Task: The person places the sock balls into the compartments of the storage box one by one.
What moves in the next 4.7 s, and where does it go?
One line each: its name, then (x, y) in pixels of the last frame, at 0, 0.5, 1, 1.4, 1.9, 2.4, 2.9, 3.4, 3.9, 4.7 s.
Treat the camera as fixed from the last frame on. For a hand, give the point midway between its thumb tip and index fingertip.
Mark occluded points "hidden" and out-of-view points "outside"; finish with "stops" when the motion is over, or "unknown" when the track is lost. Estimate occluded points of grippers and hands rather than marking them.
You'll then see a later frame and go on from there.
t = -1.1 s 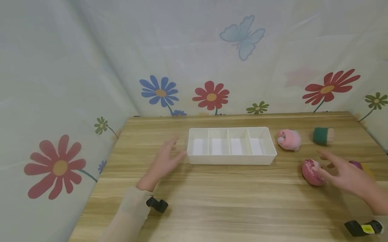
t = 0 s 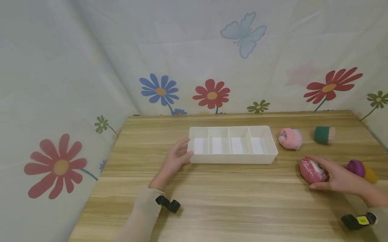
dark pink and white patterned sock ball: (312, 171) (312, 169) (312, 167) (306, 159) (298, 151) (292, 143) (282, 138) (274, 134) (266, 134) (260, 142)
right hand: (300, 169) (299, 168) (299, 166) (292, 159) (287, 151) (279, 143) (271, 137) (263, 135) (256, 135) (253, 138)

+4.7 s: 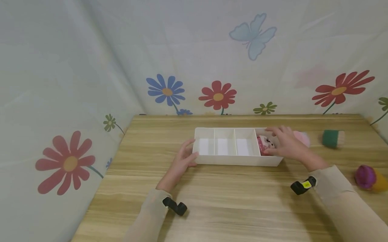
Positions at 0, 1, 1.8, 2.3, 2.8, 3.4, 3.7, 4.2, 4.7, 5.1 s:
right hand: (259, 140) (269, 135) (285, 139) (297, 142) (296, 139) (289, 139) (287, 140) (286, 140) (288, 138) (290, 137)

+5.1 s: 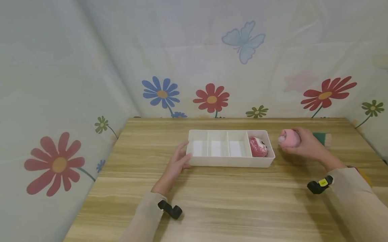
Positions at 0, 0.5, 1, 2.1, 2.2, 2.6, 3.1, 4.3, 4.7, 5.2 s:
light pink sock ball: (289, 138) (284, 134) (276, 132) (255, 134) (253, 134) (246, 136) (240, 138) (238, 145) stops
right hand: (280, 138) (275, 134) (267, 132) (247, 134) (245, 134) (239, 136) (233, 138) (243, 138) (251, 137) (260, 138)

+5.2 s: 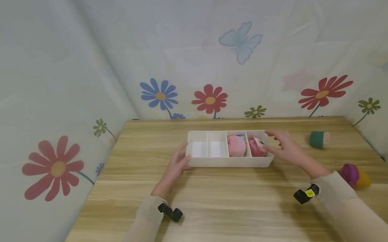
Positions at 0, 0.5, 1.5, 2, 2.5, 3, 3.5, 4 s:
right hand: (259, 138) (268, 142) (288, 146) (314, 150) (330, 154) (342, 158) (342, 167) (335, 170)

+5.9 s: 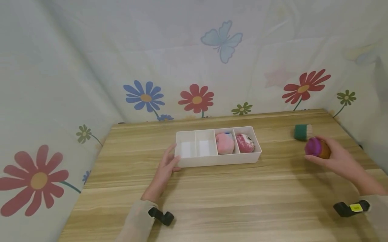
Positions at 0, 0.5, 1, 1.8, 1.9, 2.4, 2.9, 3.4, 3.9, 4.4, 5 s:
purple and orange sock ball: (317, 149) (306, 145) (294, 141) (279, 139) (277, 139) (268, 136) (257, 134) (248, 135) (239, 135) (232, 136) (222, 137)
right hand: (304, 146) (293, 144) (281, 140) (267, 138) (265, 138) (255, 136) (245, 134) (237, 134) (228, 136) (221, 137) (212, 138)

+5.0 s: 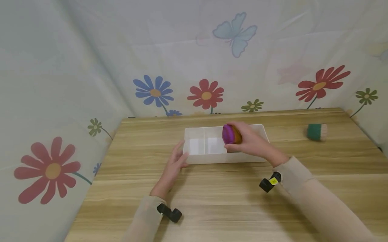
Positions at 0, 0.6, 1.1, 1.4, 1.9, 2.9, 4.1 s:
purple and orange sock ball: (232, 134) (222, 136) (218, 136) (216, 138) (215, 143) stops
right hand: (221, 136) (212, 136) (208, 137) (206, 138) (207, 138) (222, 136) (243, 134)

